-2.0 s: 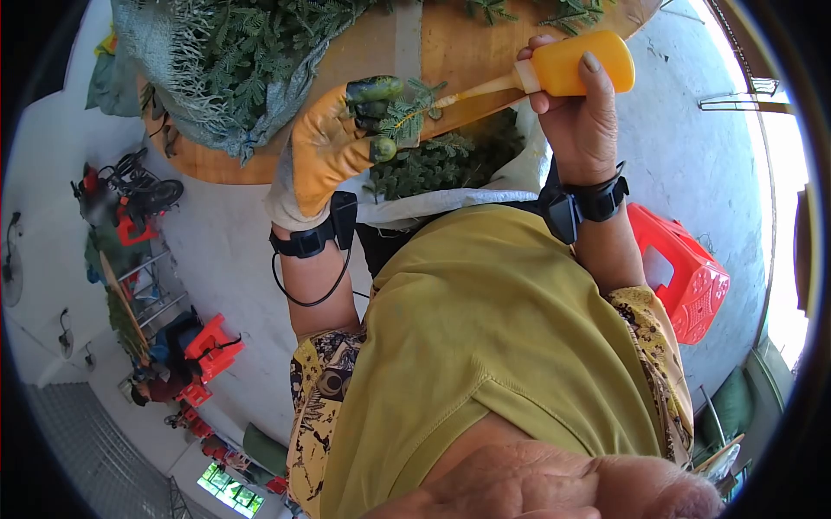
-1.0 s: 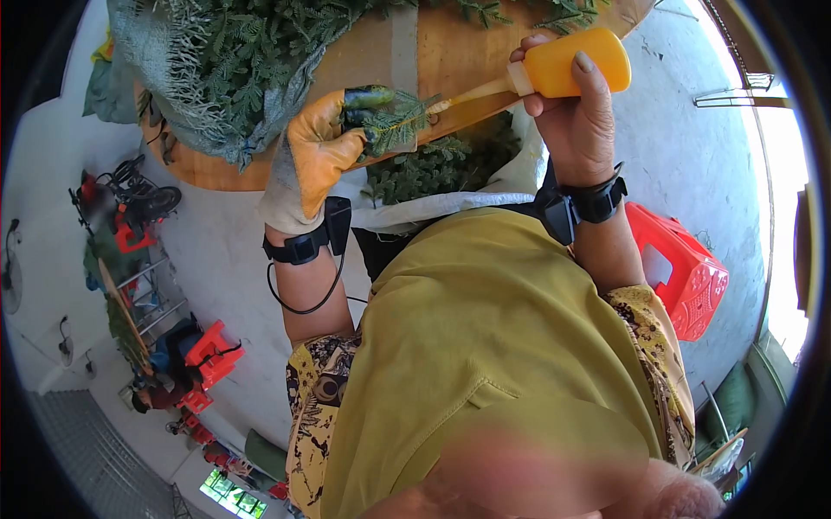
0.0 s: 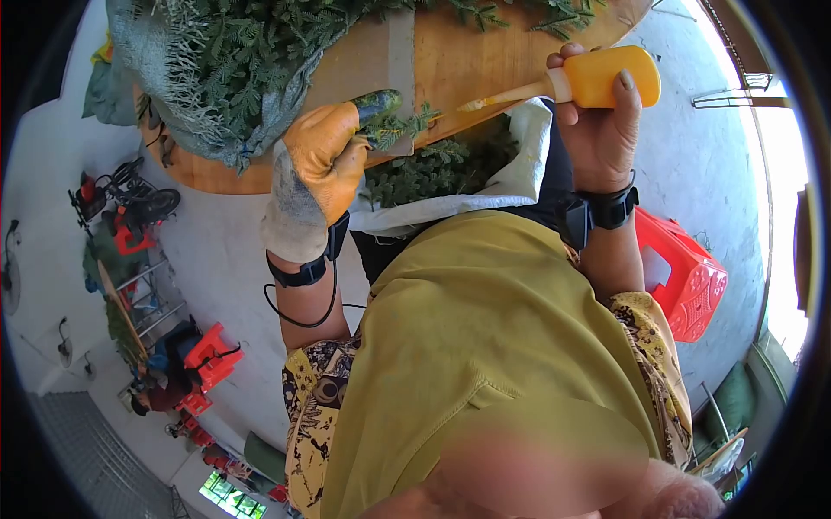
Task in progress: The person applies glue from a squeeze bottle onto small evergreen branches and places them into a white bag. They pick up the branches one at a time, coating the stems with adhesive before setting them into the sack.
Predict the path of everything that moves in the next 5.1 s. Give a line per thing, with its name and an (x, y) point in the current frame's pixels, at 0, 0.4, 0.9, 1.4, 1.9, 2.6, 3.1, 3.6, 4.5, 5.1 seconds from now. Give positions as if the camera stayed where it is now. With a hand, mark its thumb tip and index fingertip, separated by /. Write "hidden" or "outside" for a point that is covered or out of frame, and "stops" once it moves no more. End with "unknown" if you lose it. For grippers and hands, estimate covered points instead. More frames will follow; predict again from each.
yellow glue squeeze bottle: (601, 79) (593, 75) (591, 75) (579, 74) (584, 75) (600, 75) stops
small evergreen sprig: (400, 126) (407, 126) (402, 126) (406, 124) (409, 122) (413, 118) (390, 198) hidden hidden hidden
small evergreen sprig: hidden hidden hidden hidden hidden hidden hidden hidden (325, 88) (345, 102)
left hand: (355, 143)/(371, 116) (361, 143)/(378, 117) (364, 141)/(363, 129) (370, 140)/(376, 126) (365, 141)/(392, 107) (373, 138)/(392, 112) (361, 213)/(375, 188) (301, 39)/(269, 40) (349, 126)/(358, 116) (333, 95)/(328, 111)
right hand: (628, 74)/(582, 48) (619, 69)/(575, 45) (612, 70)/(566, 48) (598, 67)/(561, 47) (600, 66)/(567, 47) (614, 67)/(583, 47) (619, 67)/(584, 47) stops

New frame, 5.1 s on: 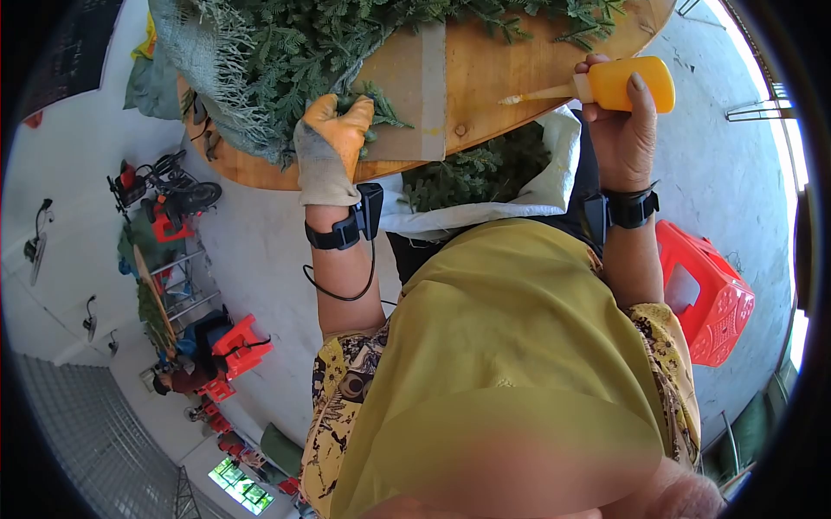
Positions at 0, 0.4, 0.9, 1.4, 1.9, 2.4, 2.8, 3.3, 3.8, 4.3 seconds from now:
yellow glue squeeze bottle: (622, 86) (626, 85) (624, 96) (597, 92) (603, 92) (610, 93) (613, 95) (637, 100) stops
small evergreen sprig: (380, 109) (392, 116) (420, 132) (428, 129) (429, 128) (426, 126) (426, 127) (425, 152) hidden hidden
left hand: (370, 102)/(365, 116) (366, 119)/(367, 111) (402, 154)/(395, 136) (416, 157)/(405, 135) (413, 155)/(403, 135) (409, 154)/(400, 134) (409, 155)/(399, 133) (397, 170)/(390, 150) (336, 122)/(323, 108) (306, 78)/(298, 73)
right hand: (636, 76)/(609, 58) (639, 75)/(606, 57) (652, 92)/(610, 60) (621, 84)/(582, 61) (621, 84)/(587, 62) (628, 86)/(598, 64) (627, 88)/(598, 69) (654, 94)/(618, 72) (645, 89)/(608, 69) (649, 88)/(613, 70)

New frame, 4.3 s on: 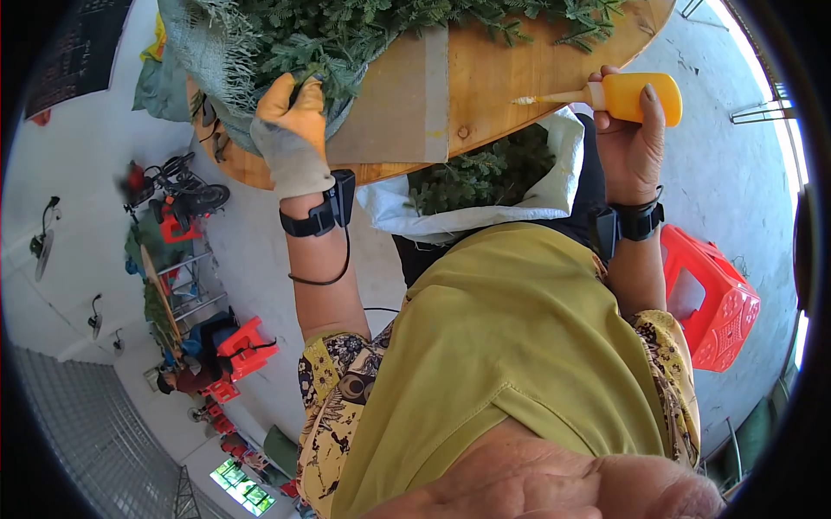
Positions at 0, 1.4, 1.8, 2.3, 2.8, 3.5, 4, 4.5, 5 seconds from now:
yellow glue squeeze bottle: (632, 97) (575, 114) (575, 113) (566, 116) (581, 106) (602, 105) (628, 108) stops
small evergreen sprig: (319, 74) (440, 193) (446, 189) (445, 204) (448, 205) (457, 206) (460, 194) hidden hidden
small evergreen sprig: hidden hidden hidden hidden hidden hidden hidden (356, 68) (379, 128)
left hand: (313, 81)/(304, 76) (419, 162)/(426, 159) (426, 160)/(440, 154) (434, 169)/(446, 164) (435, 171)/(448, 166) (433, 173)/(447, 170) (438, 176)/(447, 176) (361, 89)/(332, 85) (346, 131)/(360, 118)
right hand: (649, 88)/(613, 71) (602, 105)/(550, 77) (592, 103)/(543, 82) (579, 106)/(536, 90) (597, 85)/(554, 76) (617, 89)/(581, 78) (639, 100)/(608, 77) (638, 99)/(610, 77) (645, 100)/(610, 77)

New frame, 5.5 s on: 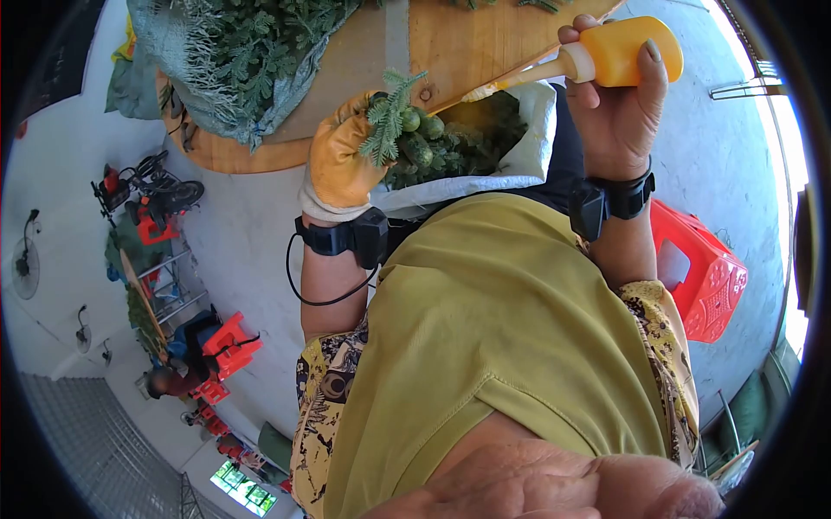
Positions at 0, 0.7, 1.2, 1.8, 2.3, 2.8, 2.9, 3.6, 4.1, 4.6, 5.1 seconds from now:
yellow glue squeeze bottle: (621, 54) (616, 57) (573, 57) (567, 55) (570, 55) (571, 53) (571, 54) (564, 58) (571, 58) (590, 52) (593, 53)
small evergreen sprig: (391, 117) (419, 155) (424, 162) (420, 168) (427, 178) (427, 180) (426, 181) (426, 181) (428, 183) (432, 165) hidden
left hand: (399, 129)/(409, 115) (398, 136)/(399, 132) (411, 143)/(413, 145) (409, 151)/(411, 153) (409, 166)/(413, 160) (407, 175)/(408, 163) (405, 176)/(405, 167) (401, 171)/(406, 164) (402, 183)/(410, 149) (400, 166)/(401, 162) (311, 21)/(267, 31)
right hand: (651, 53)/(598, 20) (653, 56)/(607, 22) (607, 52)/(557, 22) (591, 46)/(550, 22) (591, 41)/(546, 28) (589, 40)/(551, 26) (589, 39)/(551, 26) (585, 46)/(537, 33) (590, 43)/(551, 26) (602, 46)/(568, 30) (605, 45)/(570, 34)

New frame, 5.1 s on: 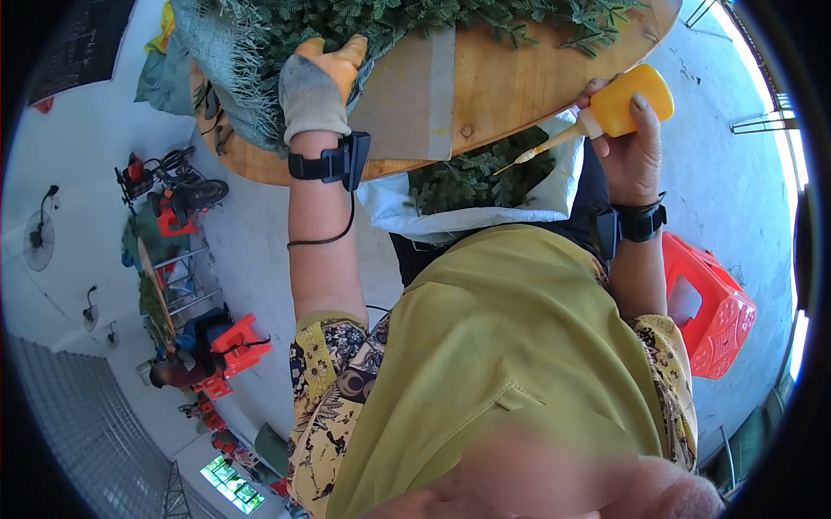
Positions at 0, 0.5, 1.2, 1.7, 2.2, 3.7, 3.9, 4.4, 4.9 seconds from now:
yellow glue squeeze bottle: (626, 103) (619, 104) (620, 106) (645, 105) (657, 103) (642, 112) (633, 119) (620, 133) (570, 132)
small evergreen sprig: hidden hidden (335, 78) (397, 119) (427, 116) (429, 159) (417, 164) (408, 204) (397, 202)
left hand: (358, 44)/(312, 48) (344, 56)/(333, 66) (324, 92)/(329, 89) (398, 150)/(395, 140) (413, 130)/(420, 133) (416, 176)/(405, 154) (411, 180)/(399, 163) (403, 212)/(375, 181) (394, 215)/(372, 181)
right hand: (638, 96)/(605, 82) (630, 98)/(601, 83) (632, 97)/(601, 80) (666, 97)/(626, 75) (684, 106)/(637, 69) (672, 111)/(634, 77) (664, 118)/(628, 84) (658, 133)/(615, 98) (611, 124)/(553, 100)

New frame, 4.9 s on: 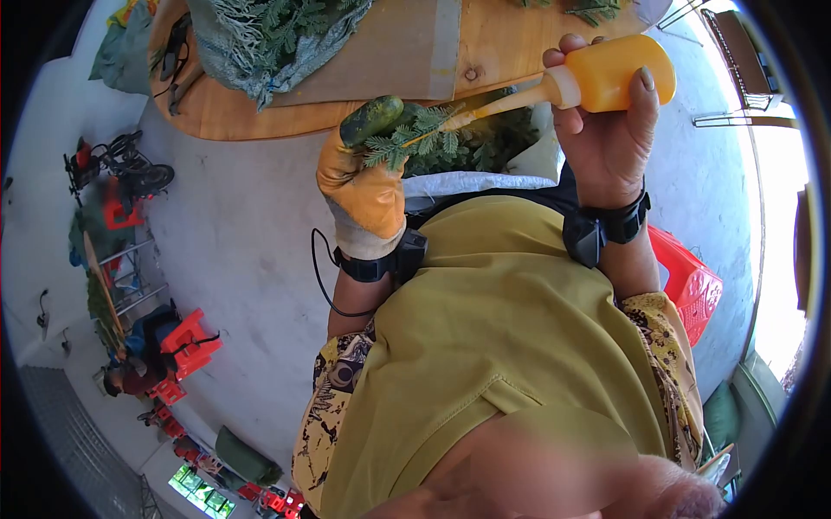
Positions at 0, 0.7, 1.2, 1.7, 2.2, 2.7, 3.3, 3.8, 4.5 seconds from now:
yellow glue squeeze bottle: (610, 75) (601, 78) (609, 80) (609, 79) (615, 82) (630, 82) (641, 83) (638, 84) (631, 84)
small evergreen sprig: hidden hidden hidden hidden hidden hidden hidden (325, 48) (439, 146)
left hand: (399, 155)/(379, 111) (397, 158)/(375, 112) (389, 150)/(369, 113) (390, 150)/(364, 113) (389, 149)/(369, 109) (370, 109)/(373, 94) outside (302, 60)/(302, 40) (398, 109)/(434, 105)
right hand: (648, 74)/(599, 43) (630, 72)/(582, 47) (635, 75)/(592, 51) (633, 74)/(593, 50) (634, 76)/(601, 53) (643, 75)/(614, 57) (654, 75)/(621, 57) (655, 78)/(623, 58) (665, 84)/(615, 50)

